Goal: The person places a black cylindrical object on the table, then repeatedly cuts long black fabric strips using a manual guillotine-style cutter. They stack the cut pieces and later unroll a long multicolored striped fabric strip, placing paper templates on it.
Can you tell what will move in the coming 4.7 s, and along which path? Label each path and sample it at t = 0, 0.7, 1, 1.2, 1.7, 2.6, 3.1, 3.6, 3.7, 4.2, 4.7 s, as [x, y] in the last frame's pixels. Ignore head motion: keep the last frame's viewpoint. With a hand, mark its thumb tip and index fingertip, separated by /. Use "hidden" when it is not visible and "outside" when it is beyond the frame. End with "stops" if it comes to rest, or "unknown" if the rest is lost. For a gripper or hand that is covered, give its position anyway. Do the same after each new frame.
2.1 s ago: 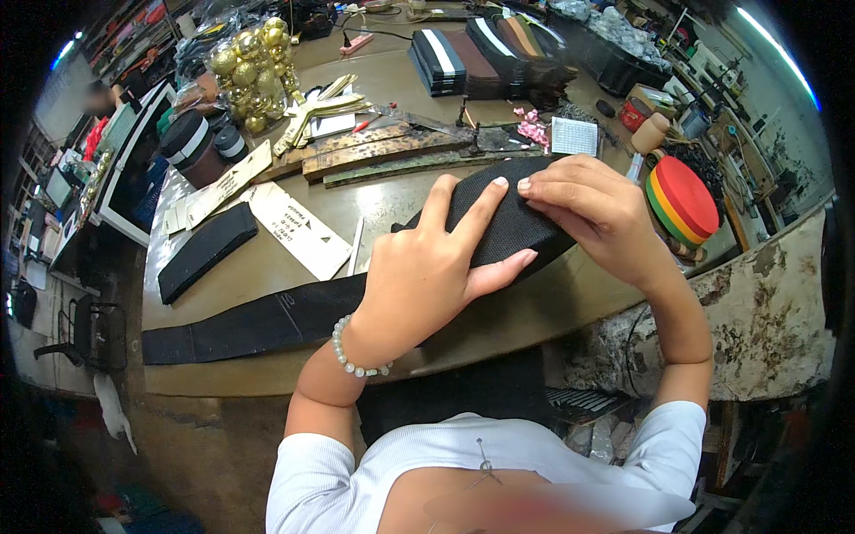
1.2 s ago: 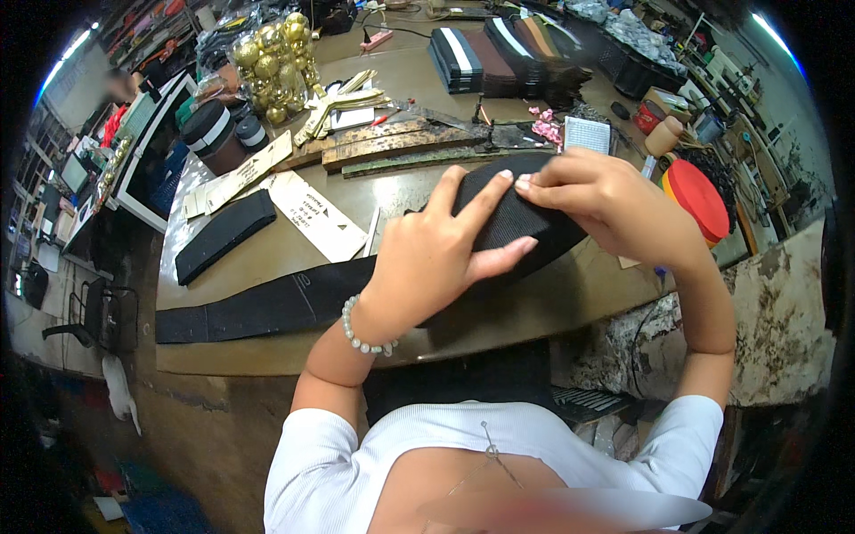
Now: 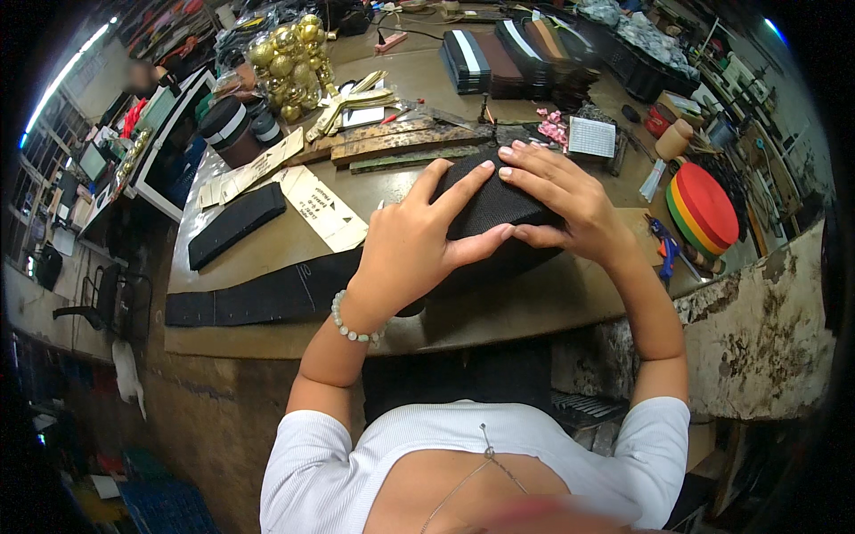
large roll of black elastic webbing: [492, 211] [514, 218] [509, 295] [504, 302] [463, 291] [383, 296] [189, 191] [190, 198] [192, 197] stops
left hand: [497, 234]/[486, 166] [425, 290]/[389, 195] [442, 305]/[433, 227] [449, 302]/[441, 235] [403, 324]/[383, 255] [353, 349]/[336, 294] [307, 295]/[315, 289] [304, 299]/[313, 296] [303, 299]/[312, 296] [302, 296]/[310, 294] [314, 293]/[321, 294]
right hand: [515, 231]/[508, 170] [563, 243]/[575, 161] [563, 353]/[593, 251] [560, 342]/[575, 289] [558, 333]/[576, 238] [498, 278]/[484, 262] [258, 110]/[258, 119] [200, 149]/[218, 154] [200, 149]/[211, 160] [264, 177]/[281, 183] [233, 156]/[249, 167]

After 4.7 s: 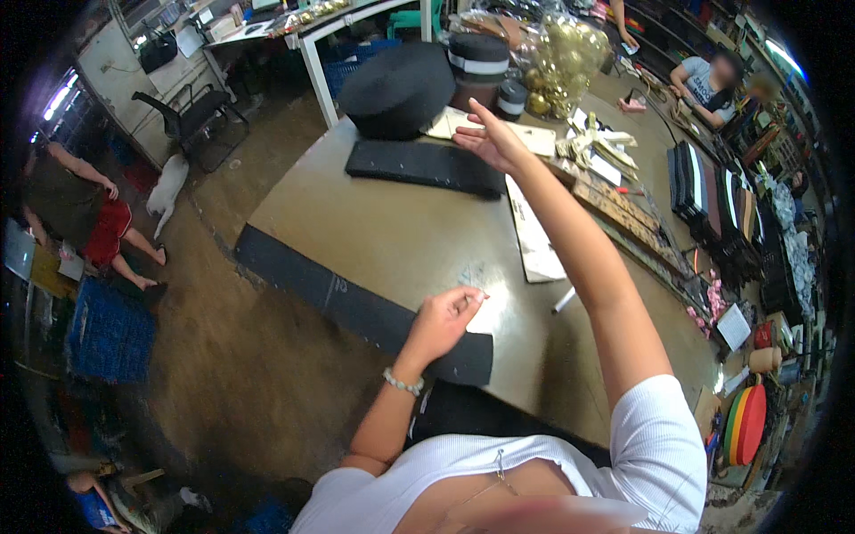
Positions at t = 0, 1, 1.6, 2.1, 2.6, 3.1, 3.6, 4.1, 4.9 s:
long black fabric strip: [334, 292] [334, 292] [411, 326] [602, 419] [436, 334] [255, 179] [403, 233] [237, 245] [522, 296]
left hand: [478, 300]/[479, 302] [478, 300]/[484, 301] [574, 327]/[573, 315] [568, 441]/[608, 409] [395, 366]/[379, 317] [212, 175]/[194, 169] [312, 199]/[318, 173] [172, 238]/[157, 236] [452, 298]/[451, 244]
right hand: [474, 99]/[468, 118] [433, 100]/[429, 104] [544, 360]/[538, 343] [709, 391]/[707, 390] [614, 355]/[605, 333] [380, 215]/[392, 204] [586, 308]/[585, 297] [372, 308]/[379, 288] [673, 354]/[670, 349]

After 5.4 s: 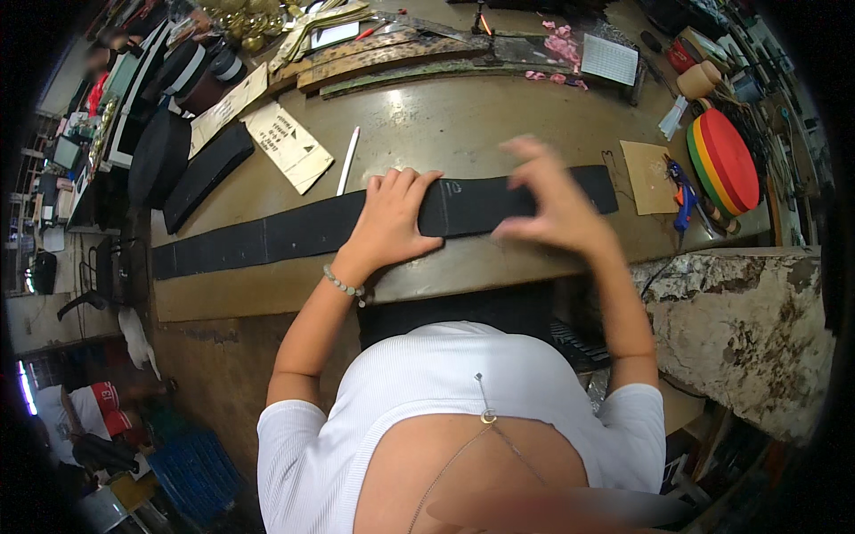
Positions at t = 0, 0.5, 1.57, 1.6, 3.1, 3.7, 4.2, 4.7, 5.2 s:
long black fabric strip: [334, 224] [338, 160] [339, 71] [339, 71] [331, 82] [329, 81] [326, 82] [316, 94] [310, 100]
cut black fabric piece marked 10: hidden hidden hidden hidden hidden hidden hidden [571, 77] [597, 80]
left hand: [434, 240]/[440, 172] [449, 168]/[442, 127] [438, 45]/[462, 27] [438, 46]/[462, 28] [430, 51]/[459, 36] [429, 54]/[457, 31] [429, 58]/[454, 36] [438, 61]/[449, 40] [431, 57]/[435, 44]
right hand: [506, 233]/[520, 186] [554, 137]/[536, 120] [553, 39]/[509, 21] [553, 40]/[509, 21] [555, 42]/[512, 30] [559, 49]/[512, 36] [561, 58]/[516, 43] [558, 73]/[523, 54] [573, 80]/[547, 64]

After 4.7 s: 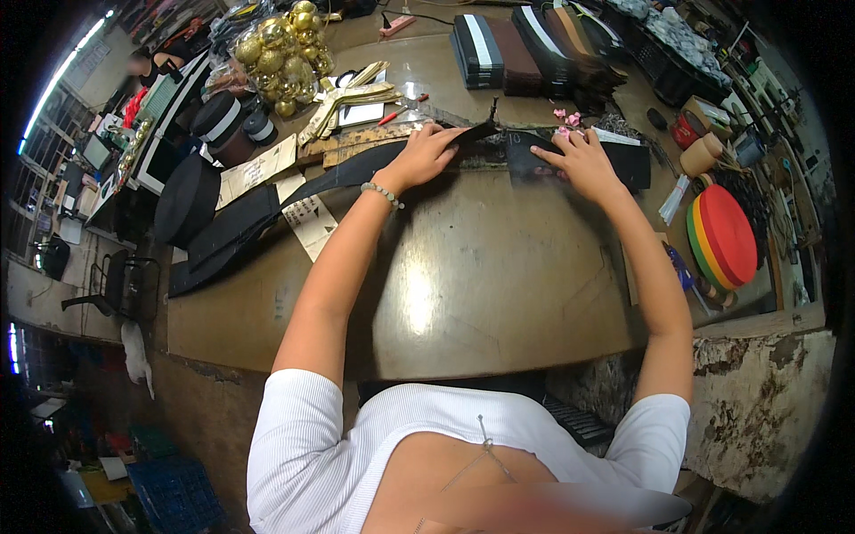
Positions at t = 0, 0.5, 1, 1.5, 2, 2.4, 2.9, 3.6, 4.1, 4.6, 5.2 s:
long black fabric strip: [341, 174] [334, 177] [324, 203] [365, 183] [373, 145] [374, 149] [374, 153] [370, 152] [364, 157] [361, 160] [341, 166]
cut black fabric piece marked 10: [578, 166] [602, 168] [524, 264] [518, 264] stops
left hand: [454, 152]/[466, 131] [448, 146]/[453, 132] [488, 153]/[484, 99] [479, 182]/[473, 111] [449, 132]/[477, 116] [450, 138]/[479, 122] [449, 142]/[478, 126] [443, 133]/[474, 122] [446, 139]/[474, 127] [441, 139]/[469, 125] [448, 145]/[467, 128]
right hand: [565, 165]/[533, 146] [578, 174]/[555, 157] [431, 302]/[407, 269] [527, 156]/[505, 131] [558, 121]/[518, 109] [556, 135]/[518, 120] [555, 134]/[514, 126] [561, 134]/[521, 119] [555, 141]/[523, 126] [561, 144]/[524, 132] [566, 164]/[532, 148]

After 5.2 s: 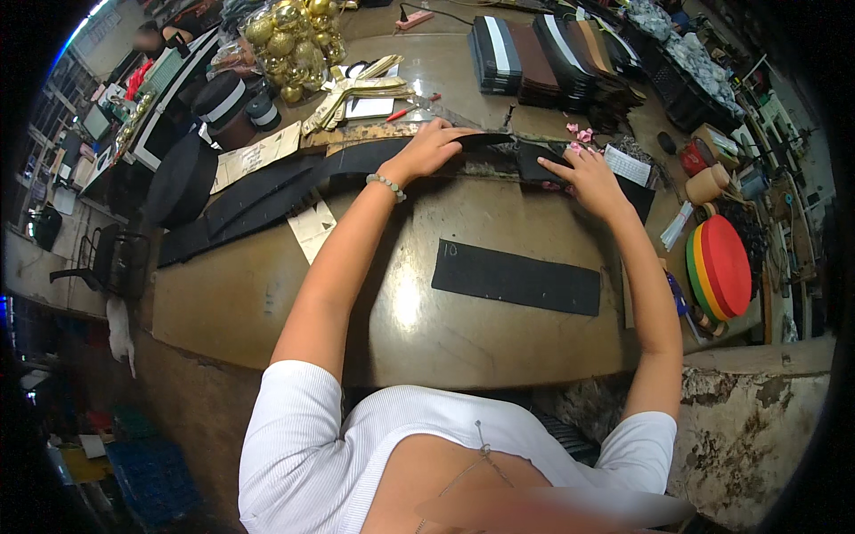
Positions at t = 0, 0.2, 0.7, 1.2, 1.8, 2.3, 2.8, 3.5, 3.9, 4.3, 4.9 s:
long black fabric strip: [345, 160] [345, 165] [342, 180] [399, 183] [387, 145] [387, 148] [383, 154] [366, 159] [367, 164] [361, 169] [347, 180]
cut black fabric piece: [588, 180] [603, 188] [533, 279] [518, 283] stops
left hand: [457, 149]/[478, 134] [451, 144]/[462, 129] [513, 151]/[509, 101] [557, 208]/[548, 130] [463, 133]/[499, 124] [464, 142]/[495, 132] [461, 148]/[492, 138] [461, 138]/[490, 132] [458, 145]/[486, 130] [457, 147]/[484, 132] [454, 145]/[459, 146]
right hand: [574, 181]/[542, 161] [589, 195]/[563, 168] [435, 296]/[418, 253] [553, 176]/[537, 139] [560, 142]/[529, 127] [560, 148]/[526, 134] [558, 152]/[524, 139] [558, 150]/[530, 134] [564, 157]/[529, 141] [563, 166]/[532, 148] [567, 177]/[541, 161]

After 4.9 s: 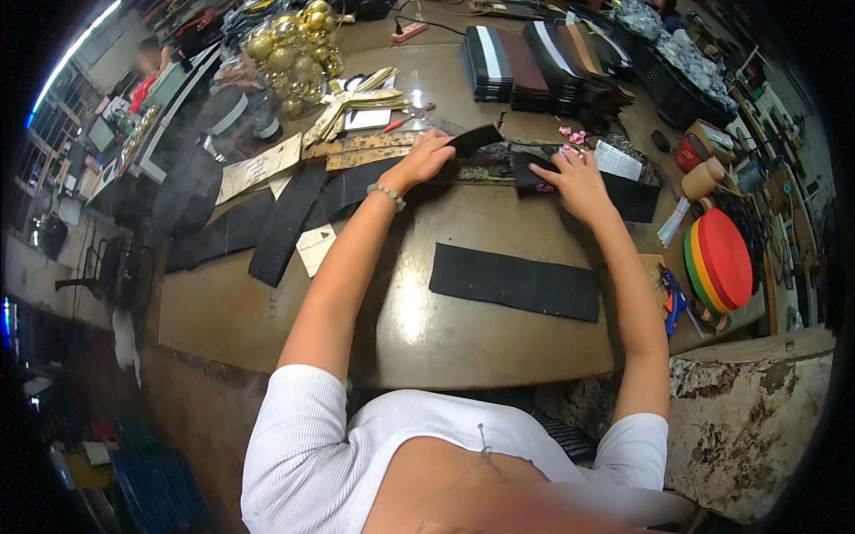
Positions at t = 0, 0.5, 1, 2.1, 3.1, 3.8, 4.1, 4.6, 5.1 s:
long black fabric strip: [347, 190] [342, 204] [388, 190] [379, 159] [373, 163] [362, 173] [360, 175] [353, 184] [346, 193]
cut black fabric piece: [588, 187] [510, 280] stops
left hand: [449, 152]/[455, 154] [497, 157]/[492, 112] [528, 195]/[514, 125] [450, 147]/[484, 135] [450, 153]/[482, 142] [451, 142]/[472, 135] [448, 146]/[470, 137] [447, 151]/[470, 141] [459, 148]/[473, 138]
right hand: [561, 179]/[535, 164] [449, 308]/[431, 263] [522, 158]/[507, 141] [541, 155]/[516, 134] [547, 153]/[516, 141] [550, 154]/[526, 138] [546, 157]/[524, 142] [552, 159]/[523, 148] [561, 168]/[532, 151]

